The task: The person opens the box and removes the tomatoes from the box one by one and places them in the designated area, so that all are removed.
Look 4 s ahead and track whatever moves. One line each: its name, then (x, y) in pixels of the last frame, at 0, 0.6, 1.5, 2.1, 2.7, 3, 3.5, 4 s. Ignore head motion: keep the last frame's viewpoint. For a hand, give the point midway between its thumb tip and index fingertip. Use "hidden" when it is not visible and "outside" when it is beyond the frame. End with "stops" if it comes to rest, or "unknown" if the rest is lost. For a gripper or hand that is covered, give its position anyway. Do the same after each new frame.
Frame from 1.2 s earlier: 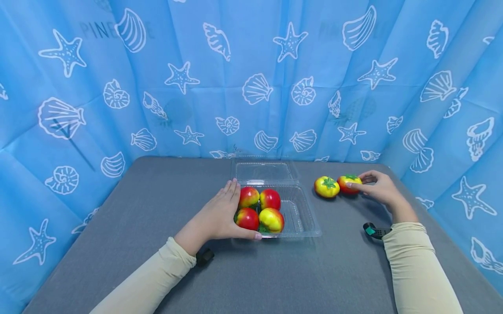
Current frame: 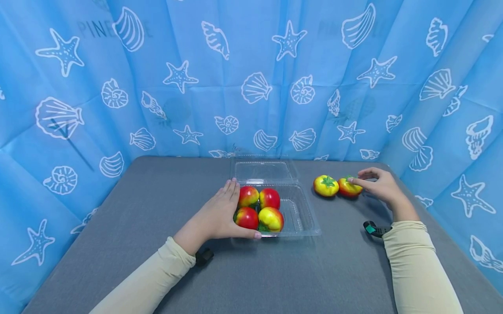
right hand: (360, 176) (357, 169) (345, 160) (317, 170) (301, 182) (291, 192) (282, 209) (279, 213)

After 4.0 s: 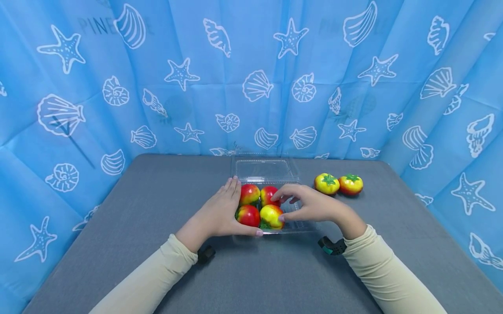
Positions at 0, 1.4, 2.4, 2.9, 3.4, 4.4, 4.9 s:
red and yellow tomato: (272, 217) (272, 217) (276, 211) (284, 203) (293, 195) (309, 181) (323, 172)
right hand: (280, 211) (278, 215) (284, 208) (293, 200) (302, 192) (319, 178) (334, 169)

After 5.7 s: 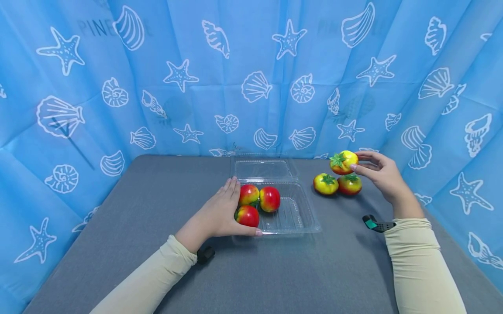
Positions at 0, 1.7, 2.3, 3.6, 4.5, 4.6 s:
red and yellow tomato: (344, 162) hidden (373, 182) stops

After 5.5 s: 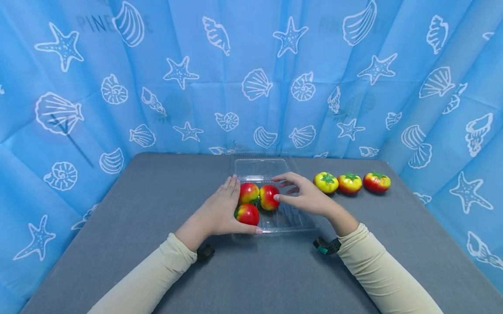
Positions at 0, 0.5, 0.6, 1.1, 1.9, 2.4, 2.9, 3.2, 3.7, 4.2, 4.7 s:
red and yellow tomato: (270, 197) (271, 198) (272, 199) (276, 200) (295, 185) (325, 186) (327, 196) (327, 198) stops
right hand: (279, 189) (276, 194) (276, 196) (281, 200) (302, 183) (335, 185) (340, 193) (340, 197) (340, 199) (341, 199) (337, 189)

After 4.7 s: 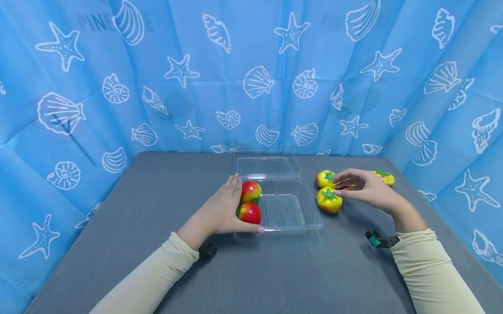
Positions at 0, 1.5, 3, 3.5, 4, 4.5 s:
red and yellow tomato: (249, 214) (249, 214) (262, 212) (284, 194) (322, 181) (353, 184)
right hand: (340, 187) (264, 212) (270, 210) (296, 192) (337, 181) (368, 185)

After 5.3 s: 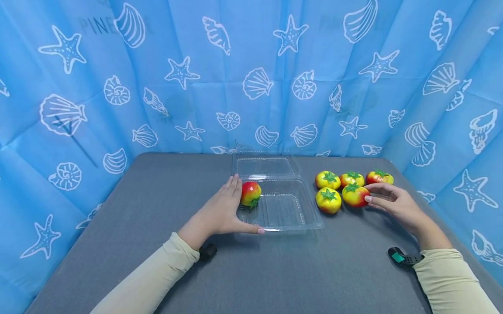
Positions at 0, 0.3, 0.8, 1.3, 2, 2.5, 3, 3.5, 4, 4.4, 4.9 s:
red and yellow tomato: (251, 194) (251, 194) (251, 194) (251, 194) (251, 194) (251, 194) (251, 194) (251, 195) (253, 195) (254, 195) (266, 185)
right hand: (372, 194) (370, 197) (372, 197) (373, 193) (349, 181) (291, 180) (263, 188) (260, 193) (264, 194) (264, 193) (277, 183)

